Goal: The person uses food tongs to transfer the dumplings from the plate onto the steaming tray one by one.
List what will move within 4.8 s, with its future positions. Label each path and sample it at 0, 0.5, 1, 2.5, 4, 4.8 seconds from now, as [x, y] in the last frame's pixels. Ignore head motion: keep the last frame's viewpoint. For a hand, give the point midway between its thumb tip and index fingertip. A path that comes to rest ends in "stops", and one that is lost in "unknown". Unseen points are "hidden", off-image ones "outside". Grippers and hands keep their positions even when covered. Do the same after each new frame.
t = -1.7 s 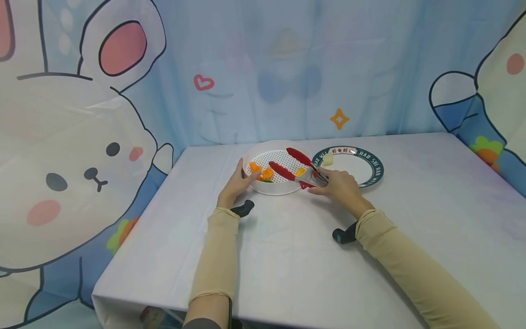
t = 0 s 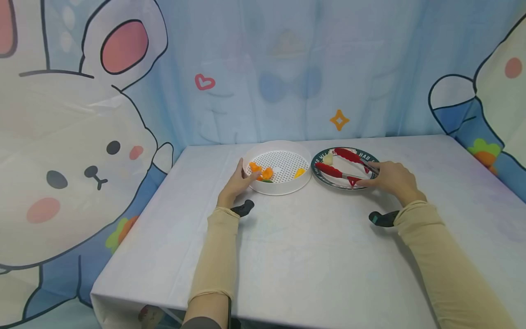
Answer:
red-tipped metal tongs: [348, 169] [346, 168] [348, 164] [309, 170] [310, 169] [324, 159]
pale yellow dumpling: [328, 159] [329, 158] [331, 152] [285, 160] stops
right hand: [374, 174] [369, 173] [370, 170] [335, 178] [334, 174] [347, 163]

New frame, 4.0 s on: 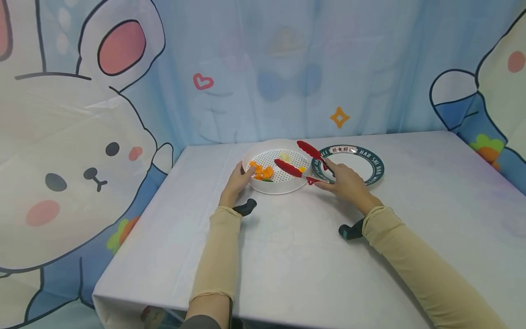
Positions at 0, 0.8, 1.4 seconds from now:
red-tipped metal tongs: [310, 168] [324, 158] [400, 153]
left hand: [265, 164] [262, 162] [259, 146]
right hand: [334, 172] [347, 161] [414, 157]

